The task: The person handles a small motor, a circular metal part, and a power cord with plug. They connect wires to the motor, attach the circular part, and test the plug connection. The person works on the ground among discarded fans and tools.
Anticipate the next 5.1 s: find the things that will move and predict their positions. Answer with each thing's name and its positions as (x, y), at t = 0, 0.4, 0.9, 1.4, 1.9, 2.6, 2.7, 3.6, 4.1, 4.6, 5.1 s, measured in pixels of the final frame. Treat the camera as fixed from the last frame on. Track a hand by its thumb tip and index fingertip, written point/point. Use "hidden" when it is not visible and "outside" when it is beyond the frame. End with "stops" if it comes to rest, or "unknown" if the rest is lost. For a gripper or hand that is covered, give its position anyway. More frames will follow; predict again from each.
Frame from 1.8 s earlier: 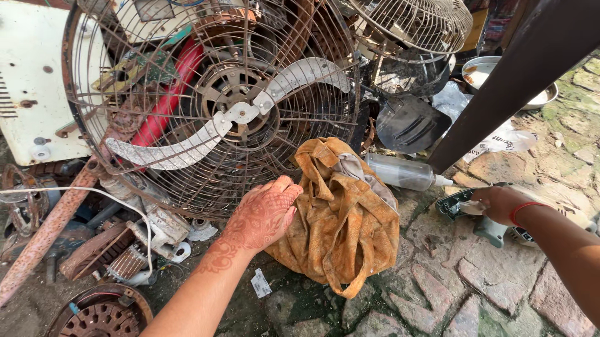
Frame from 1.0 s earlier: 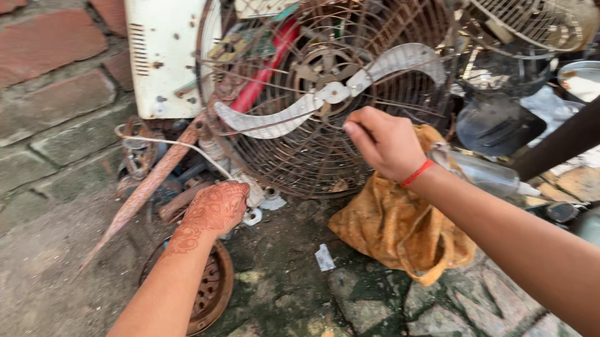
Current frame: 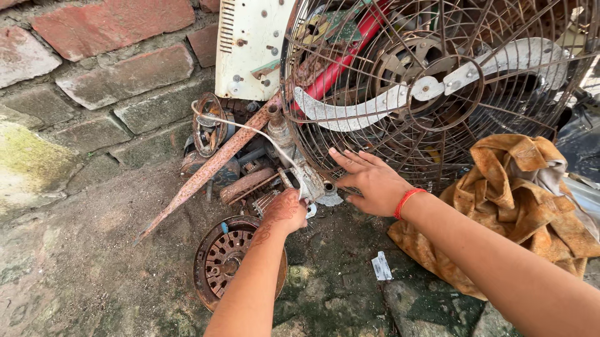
grey metal plate with round hub: (329, 195) (329, 195) (329, 195) (322, 194) (329, 208) (342, 242) (341, 242) (376, 241) (459, 235) outside outside
white power cord: (265, 137) (281, 128) (282, 111) (285, 116) (277, 125) (271, 129) (271, 128) (278, 132) (278, 138) (282, 137) (295, 143)
left hand: (305, 215)/(300, 207) (332, 175)/(329, 174) (299, 187)/(308, 142) (305, 194)/(302, 173) (304, 199)/(302, 175) (307, 203)/(301, 177) (308, 205)/(300, 179) (299, 203)/(297, 193) (302, 197)/(298, 189) (323, 192)/(309, 182) (336, 178)/(314, 174)
right hand: (351, 200)/(335, 186) (343, 183)/(320, 144) (346, 214)/(332, 201) (340, 220)/(332, 188) (344, 216)/(336, 197) (348, 247)/(340, 223) (347, 246)/(338, 223) (379, 234)/(368, 224) (458, 227)/(434, 219) outside outside

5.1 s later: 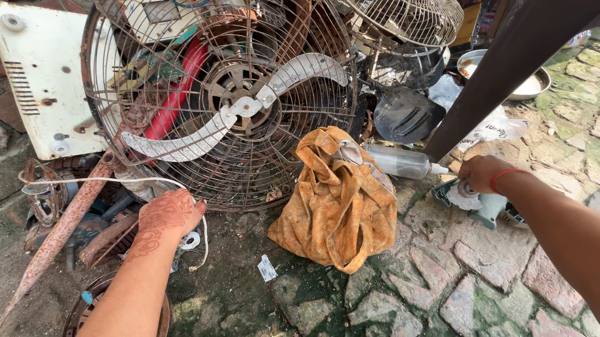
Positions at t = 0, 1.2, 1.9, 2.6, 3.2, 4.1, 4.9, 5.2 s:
rusty round ceiling fan motor: (117, 316) (117, 316) (117, 316) (117, 316) (117, 316) (117, 316) (133, 333) (133, 332)
grey metal plate with round hub: (464, 194) (415, 210) hidden hidden hidden hidden hidden hidden
small blue-tipped wire piece: (87, 298) hidden hidden hidden hidden hidden (134, 297) (118, 281)
left hand: (204, 202)/(184, 205) (119, 285)/(103, 281) (116, 305)/(97, 299) (102, 301)/(102, 291) (107, 280)/(117, 269) (112, 269)/(109, 264) (105, 321)/(84, 316) (102, 317)/(91, 317)
right hand: (475, 181)/(462, 176) (152, 247)/(167, 239) (160, 295)/(144, 290) (158, 280)/(144, 271) (150, 266)/(153, 271) (118, 275)/(136, 277) (151, 286)/(151, 289) (138, 287)/(142, 292)

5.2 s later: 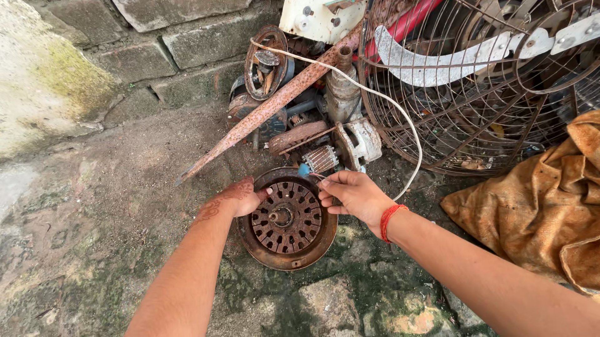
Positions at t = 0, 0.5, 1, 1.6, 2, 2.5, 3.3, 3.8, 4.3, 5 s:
rusty round ceiling fan motor: (287, 218) (300, 228) (310, 222) (320, 223) (318, 220) (326, 223) (336, 223) (337, 221) (343, 220) (338, 223)
small blue-tipped wire piece: (305, 169) (309, 201) (317, 219) (328, 255) (352, 231) (368, 229) hidden hidden hidden hidden
left hand: (271, 192)/(256, 188) (289, 191)/(263, 199) (304, 175)/(281, 183) (325, 174)/(303, 179) (324, 169)/(303, 175) (339, 172)/(314, 182) (359, 167)/(338, 173) (359, 167)/(339, 174) (372, 167)/(353, 171) (367, 166)/(348, 170)
right hand: (325, 184)/(322, 190) (315, 217)/(331, 241) (331, 231)/(353, 246) (341, 237)/(364, 235) (354, 238)/(373, 239) (375, 232)/(379, 222) (350, 242)/(363, 215) (353, 242)/(365, 219) (358, 240)/(372, 223) (348, 221)/(362, 220)

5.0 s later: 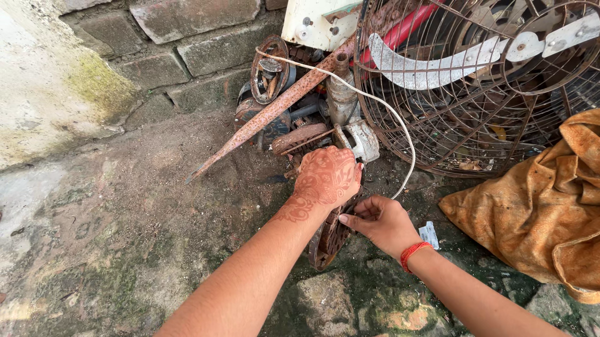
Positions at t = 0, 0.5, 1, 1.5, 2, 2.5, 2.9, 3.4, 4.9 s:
left hand: (360, 166)/(343, 170) (363, 166)/(347, 170) (366, 167)/(351, 173) (374, 169)/(360, 171) (372, 167)/(356, 171) (382, 171)/(366, 170) (375, 168)/(359, 171) (374, 167)/(356, 169) (364, 162)/(341, 162)
right hand: (344, 221)/(359, 220) (348, 223)/(359, 217) (354, 220)/(359, 215) (364, 218)/(365, 214) (360, 217)/(363, 218) (360, 218)/(361, 219) (364, 218)/(367, 218) (361, 218)/(366, 218) (357, 232)/(374, 229)

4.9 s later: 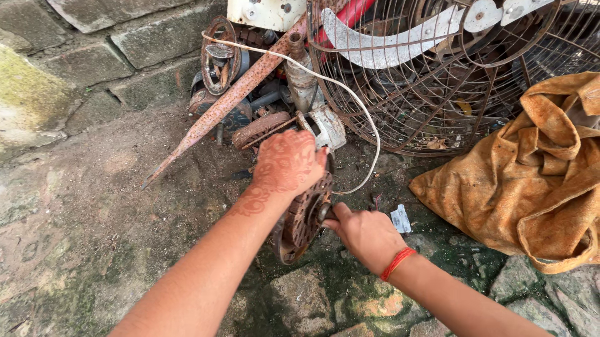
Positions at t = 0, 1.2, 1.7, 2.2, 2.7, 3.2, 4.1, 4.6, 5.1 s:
left hand: (326, 151)/(304, 153) (327, 157)/(308, 163) stops
right hand: (326, 223)/(343, 217) (327, 227)/(344, 223) (323, 228)/(336, 220) (306, 240)/(321, 197) (308, 238)/(325, 198) (317, 238)/(333, 205) (315, 238)/(331, 208) (319, 235)/(341, 209) (319, 235)/(350, 231)

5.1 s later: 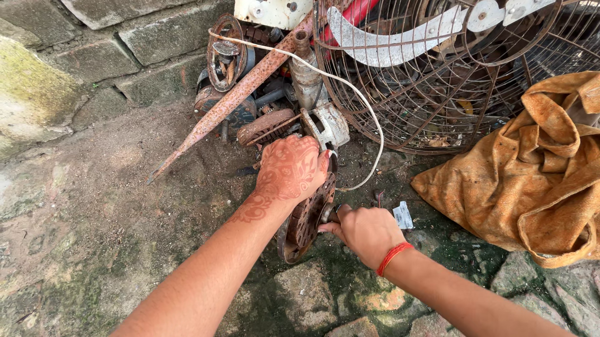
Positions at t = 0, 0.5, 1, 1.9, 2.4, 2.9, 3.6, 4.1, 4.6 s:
rusty round ceiling fan motor: (307, 210) (307, 208) (307, 210) (309, 200) (314, 198) (323, 205) (344, 203) (351, 179) (346, 179)
small blue-tipped wire piece: hidden (337, 206) hidden hidden hidden hidden hidden hidden (384, 200)
left hand: (329, 154)/(310, 160) (330, 154)/(310, 160) (329, 154)/(308, 158) (319, 148)/(301, 162) (327, 151)/(311, 165) (348, 153)/(331, 157) (332, 143)/(313, 160) (359, 144)/(333, 121) (351, 147)/(326, 128)
right hand: (323, 231)/(354, 227) (323, 231)/(354, 230) (322, 231)/(353, 228) (325, 218)/(354, 212) (327, 215)/(357, 216) (344, 216)/(361, 213) (352, 192)/(349, 177) (402, 182)/(410, 166) (380, 210)/(390, 197)

